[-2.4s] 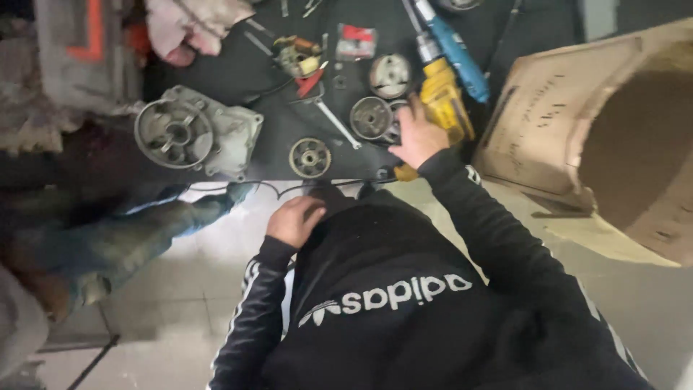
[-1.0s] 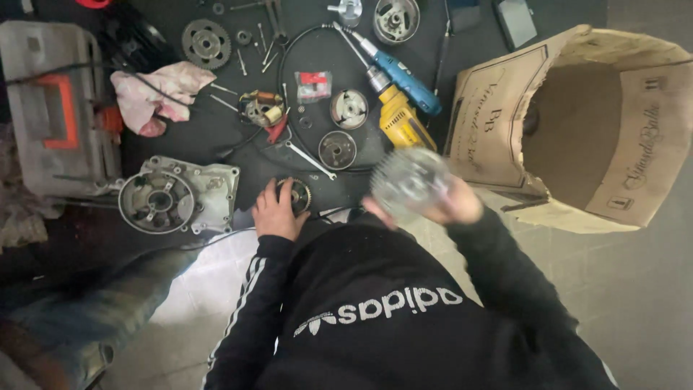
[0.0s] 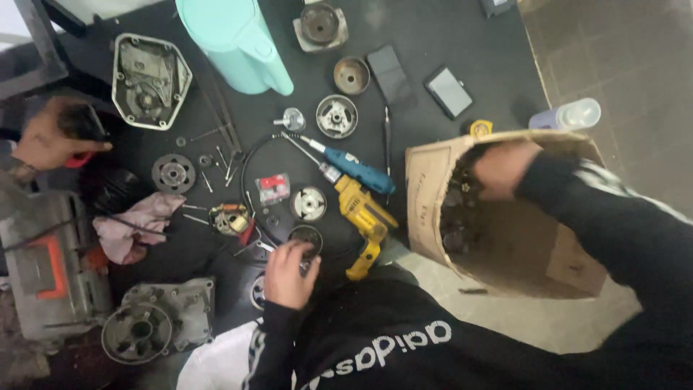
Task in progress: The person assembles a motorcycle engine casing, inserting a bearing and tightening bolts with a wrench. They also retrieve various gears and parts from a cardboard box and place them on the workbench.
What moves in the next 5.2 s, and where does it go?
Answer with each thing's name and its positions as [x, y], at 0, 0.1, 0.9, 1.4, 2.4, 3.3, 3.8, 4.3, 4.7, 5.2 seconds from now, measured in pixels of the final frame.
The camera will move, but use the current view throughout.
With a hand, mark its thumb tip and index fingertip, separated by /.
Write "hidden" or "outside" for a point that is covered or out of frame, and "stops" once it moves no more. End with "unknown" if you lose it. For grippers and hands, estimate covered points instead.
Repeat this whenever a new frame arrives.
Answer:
rusty clutch drum: [351, 75] [351, 75] [360, 85] [305, 277] [433, 246] hidden hidden hidden hidden hidden
finned metal block with round drum on top: [321, 26] [321, 26] [321, 26] [318, 18] [607, 148] [541, 215] hidden hidden hidden hidden
dark drum with silver clutch shoes: [310, 203] [310, 203] [310, 203] [310, 203] [310, 203] [310, 203] [310, 203] [310, 203] [310, 203] [321, 212]
left hand: [317, 260]/[308, 245] [319, 256]/[311, 243] [308, 202]/[296, 173] [276, 270]/[304, 250] [404, 248]/[415, 195] [524, 210]/[516, 206] [353, 308]/[341, 305] [295, 334]/[287, 328] [269, 344]/[263, 337] [273, 347]/[268, 342]
right hand: [485, 196]/[483, 180] [471, 184]/[453, 178] [378, 64]/[372, 54] [340, 51]/[309, 4] [564, 197]/[602, 79] [530, 230]/[521, 179] [454, 212]/[459, 172] [494, 216]/[508, 174] [328, 323]/[317, 306] [326, 232]/[311, 200]

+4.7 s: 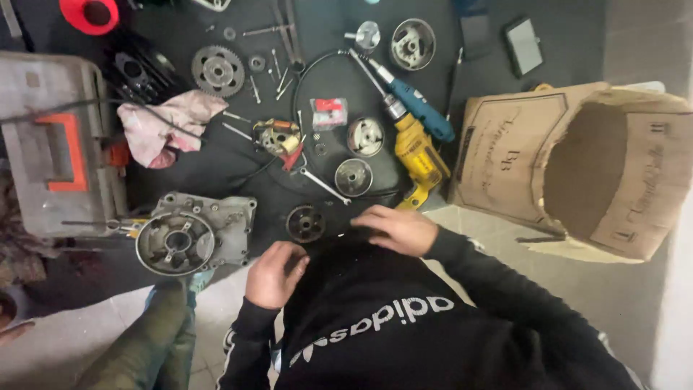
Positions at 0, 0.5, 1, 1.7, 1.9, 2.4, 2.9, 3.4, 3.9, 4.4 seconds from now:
steel clutch bell: [353, 177] [353, 177] [353, 177] [348, 177] [322, 166] [329, 160] [405, 215] hidden hidden hidden
dark drum with silver clutch shoes: [365, 136] [364, 135] [369, 134] [379, 143] [385, 147] [375, 162] [363, 168] stops
left hand: [306, 262]/[300, 255] [302, 266]/[296, 261] [302, 264]/[296, 258] [363, 194]/[343, 155] [302, 174]/[330, 147] [290, 173]/[339, 142] [405, 255]/[397, 183] [359, 252]/[360, 233] [320, 269]/[317, 252] [275, 302]/[273, 288]
right hand: [375, 247]/[363, 229] [369, 157]/[362, 118] [367, 155]/[362, 118] [395, 149]/[382, 117] [411, 146]/[383, 121] [371, 181]/[370, 146] [413, 222]/[397, 166] [554, 164]/[560, 121] [531, 259]/[489, 238] [313, 254]/[298, 233]

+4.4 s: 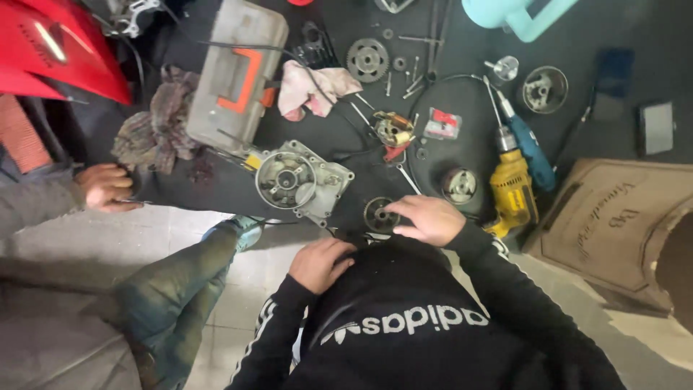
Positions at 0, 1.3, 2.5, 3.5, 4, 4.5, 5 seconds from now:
brass-toned gear with holes: [380, 214] [380, 214] [370, 186] outside hidden hidden hidden
grey gear with holes: [367, 60] hidden [436, 156] [389, 198] stops
left hand: [350, 263]/[351, 250] [323, 305]/[324, 300] [358, 192]/[364, 154] [596, 367]/[663, 300] [463, 279]/[463, 261] [406, 249]/[412, 242] [343, 307]/[334, 292]

